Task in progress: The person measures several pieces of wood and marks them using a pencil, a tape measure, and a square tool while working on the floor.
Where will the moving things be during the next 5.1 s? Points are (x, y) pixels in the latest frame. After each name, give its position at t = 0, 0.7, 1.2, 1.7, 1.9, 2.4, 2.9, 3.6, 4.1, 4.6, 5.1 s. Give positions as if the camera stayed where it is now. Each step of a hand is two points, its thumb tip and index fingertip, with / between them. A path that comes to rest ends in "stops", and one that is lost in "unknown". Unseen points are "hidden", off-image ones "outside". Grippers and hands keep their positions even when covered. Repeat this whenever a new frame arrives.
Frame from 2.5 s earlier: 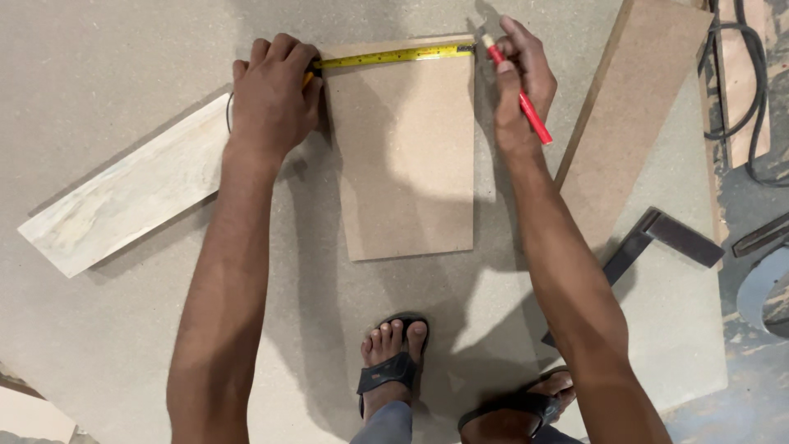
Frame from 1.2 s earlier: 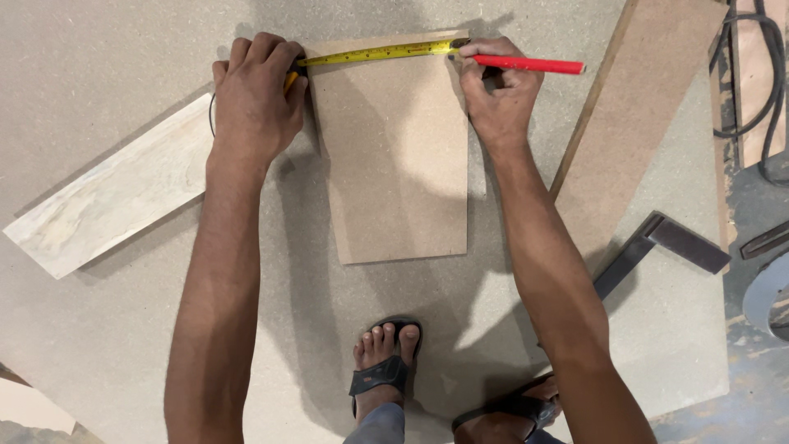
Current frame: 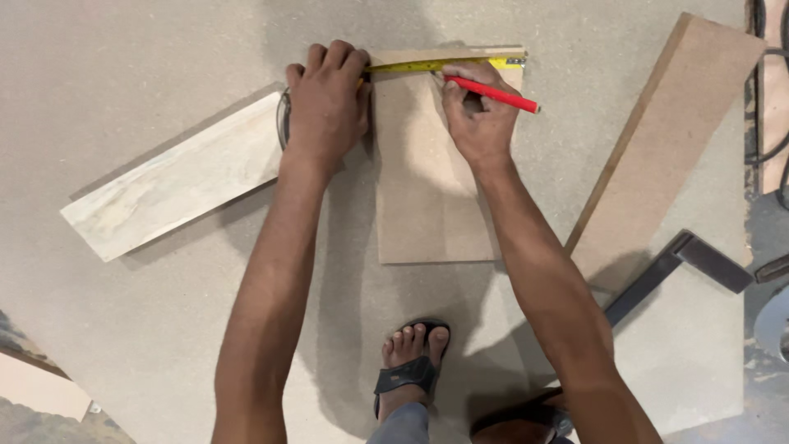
yellow and black tape measure: (361, 78) (359, 81) (357, 87) (328, 223) (308, 222) stops
red pencil: (488, 91) (485, 91) (515, 128) (615, 230) (615, 242) (485, 242) (486, 307) (488, 309) stops
long brown MDF plank: (666, 150) (666, 150) (666, 150) (627, 186) (622, 190) (490, 161) (479, 173) (475, 172) (474, 181) stops
left hand: (363, 90)/(365, 60) (361, 89)/(359, 59) (364, 91)/(360, 54) (350, 225)/(332, 198) (398, 214)/(394, 185) (448, 156)/(449, 118) (453, 154)/(452, 109) (442, 151)/(454, 113) (441, 151)/(449, 116) stops
right hand: (452, 82)/(453, 70) (447, 85)/(446, 76) (490, 106)/(480, 88) (562, 221)/(647, 214) (555, 234)/(633, 217) (443, 237)/(517, 213) (478, 287)/(487, 274) (480, 288)/(482, 280) stops

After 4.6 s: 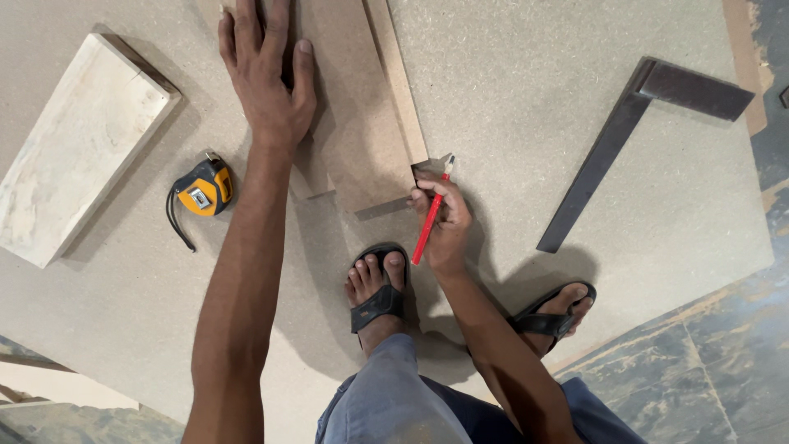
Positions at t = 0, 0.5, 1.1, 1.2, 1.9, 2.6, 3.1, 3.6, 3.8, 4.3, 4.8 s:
red pencil: (432, 213) (428, 212) (421, 197) (422, 196) (454, 196) (440, 172) (406, 85) outside outside (467, 209) (394, 123)
wide rectangular MDF panel: (394, 74) (394, 74) (394, 74) (394, 74) (394, 74) (394, 74) (394, 74) (394, 74) (394, 74) (394, 74) (176, 98)
long brown MDF plank: (339, 76) (341, 77) (345, 88) (347, 89) (352, 91) (345, 86) (315, 35) outside outside (340, 60) (288, 45)
left hand: (303, 45)/outside (305, 44)/outside outside outside outside (334, 7)/outside (334, 2)/outside (327, 9)/outside (328, 4)/outside (347, 15)/outside (255, 119)/(226, 73)
right hand: (418, 193)/(421, 182) (414, 192)/(417, 179) (407, 186)/(411, 163) (408, 186)/(412, 163) (433, 175)/(431, 148) (425, 165)/(409, 145) (390, 69)/(374, 43) outside outside (456, 198)/(438, 173) (320, 160)/(384, 81)

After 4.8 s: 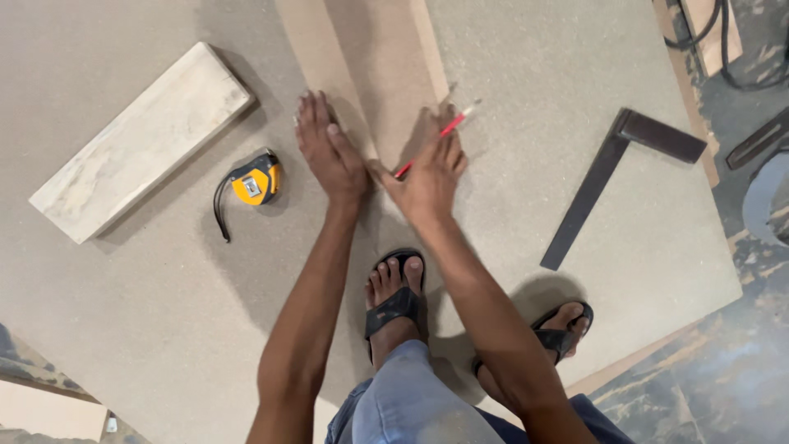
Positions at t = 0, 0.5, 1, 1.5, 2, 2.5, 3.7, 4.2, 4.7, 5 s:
red pencil: (436, 141) (439, 119) (421, 185) (426, 169) (428, 169) (444, 169) (445, 165) stops
wide rectangular MDF panel: (335, 68) (374, 68) (417, 79) stops
long brown MDF plank: (388, 64) (384, 68) (344, 88) (350, 99) (353, 102) (354, 107) stops
left hand: (333, 125)/(318, 92) (318, 93)/(296, 64) (317, 81)/(298, 73) (313, 78)/(300, 66) (312, 78)/(295, 65) (310, 77)/(301, 66) (309, 77)/(310, 81) (307, 79)/(308, 83) (306, 77)/(307, 81) (307, 79)/(302, 76)
right hand: (372, 168)/(434, 108) (367, 156)/(434, 97) (365, 223)/(406, 158) (398, 206)/(403, 169) (395, 206)/(403, 169) (406, 200)/(416, 173) (405, 194)/(418, 171) (405, 195)/(418, 171) (404, 195)/(417, 170) (400, 194)/(418, 165)

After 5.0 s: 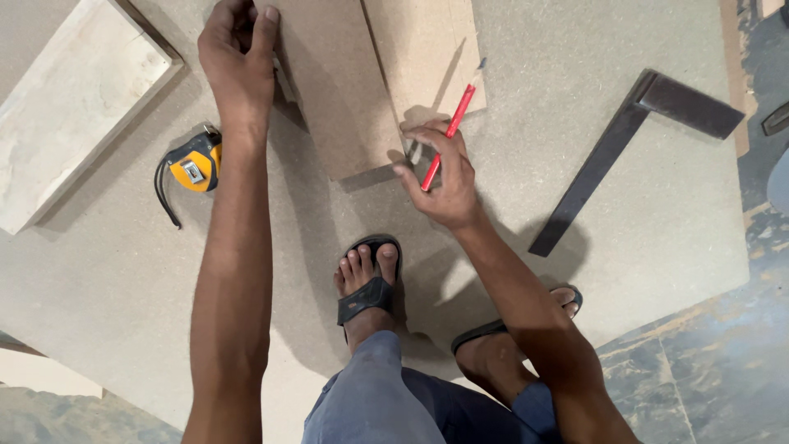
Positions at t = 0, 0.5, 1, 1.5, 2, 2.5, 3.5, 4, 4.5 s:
red pencil: (451, 127) (455, 112) (452, 113) (484, 124) (437, 135) (433, 147) (417, 119) (514, 156) (649, 129)
long brown MDF plank: (333, 57) (329, 53) (329, 53) (333, 54) (341, 57) (334, 51) (332, 41) (321, 45) (577, 54)
left hand: (270, 10)/(264, 5) (265, 10)/outside (265, 10)/outside (279, 20)/outside (349, 19)/outside (347, 11)/outside (344, 16)/outside (365, 40)/outside (525, 109)/(501, 33)
right hand: (394, 164)/(415, 131) (399, 149)/(423, 106) (398, 149)/(419, 110) (440, 148)/(458, 111) (438, 134)/(427, 120) (432, 146)/(424, 125) (416, 129)/(409, 121) (486, 173)/(479, 141) (608, 123)/(638, 99)

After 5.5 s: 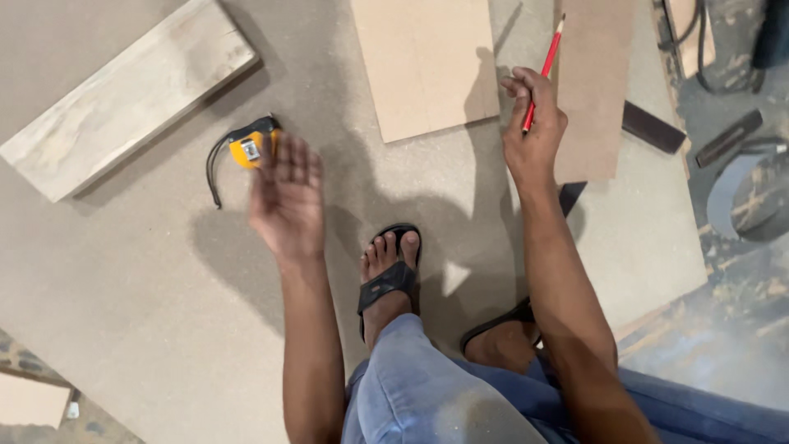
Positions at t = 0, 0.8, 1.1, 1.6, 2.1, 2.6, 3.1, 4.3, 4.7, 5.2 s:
red pencil: (544, 74) (529, 86) (517, 75) (463, 139) (452, 140) (449, 143) (462, 143) (524, 123) (530, 117) (543, 103)
wide rectangular MDF panel: (425, 52) (415, 45) (392, 47) (402, 49) (401, 52) (401, 52) (401, 52) outside outside (424, 10)
left hand: (257, 174)/(270, 140) (366, 90)/(345, 61) (426, 130)/(410, 75) (400, 141)/(399, 73) (404, 133)/(400, 75) (403, 133)/(401, 76) (401, 126)/(384, 68) (419, 107)/(401, 60) (471, 48)/(441, 19) (402, 59)/(404, 86)
right hand: (523, 89)/(517, 71) (513, 93)/(526, 60) (518, 77)/(507, 65) (437, 124)/(434, 119) (427, 130)/(424, 120) (425, 134)/(422, 125) (449, 118)/(446, 101) (506, 80)/(510, 46) (515, 73)/(516, 44) (526, 63)/(530, 38)

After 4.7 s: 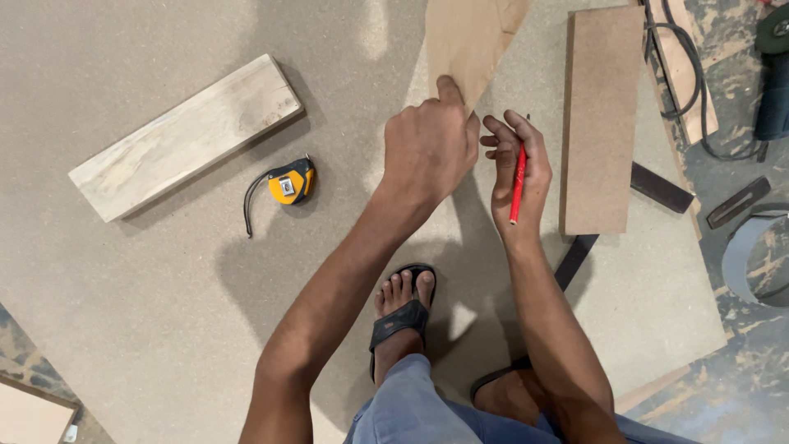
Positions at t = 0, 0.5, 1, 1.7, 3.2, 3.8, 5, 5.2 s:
red pencil: (519, 175) (531, 163) (506, 161) (499, 161) hidden (481, 100) (449, 84) (445, 82)
wide rectangular MDF panel: (471, 43) (432, 79) (427, 94) (421, 111) (482, 149) (426, 134) (409, 158) (409, 158)
left hand: (469, 114)/(444, 89) (410, 117)/(410, 139) (374, 132)/(378, 152) (364, 154)/(370, 159) (487, 263)/(464, 172) (394, 211)/(399, 183) (405, 107)/(393, 67) (404, 109)/(392, 67)
right hand: (505, 138)/(508, 113) (516, 129)/(521, 108) (484, 130)/(490, 111) (486, 134)/(489, 115) (466, 102)/(439, 86) (454, 71)/(462, 74) (421, 68)/(421, 61) (419, 67)/(420, 61)

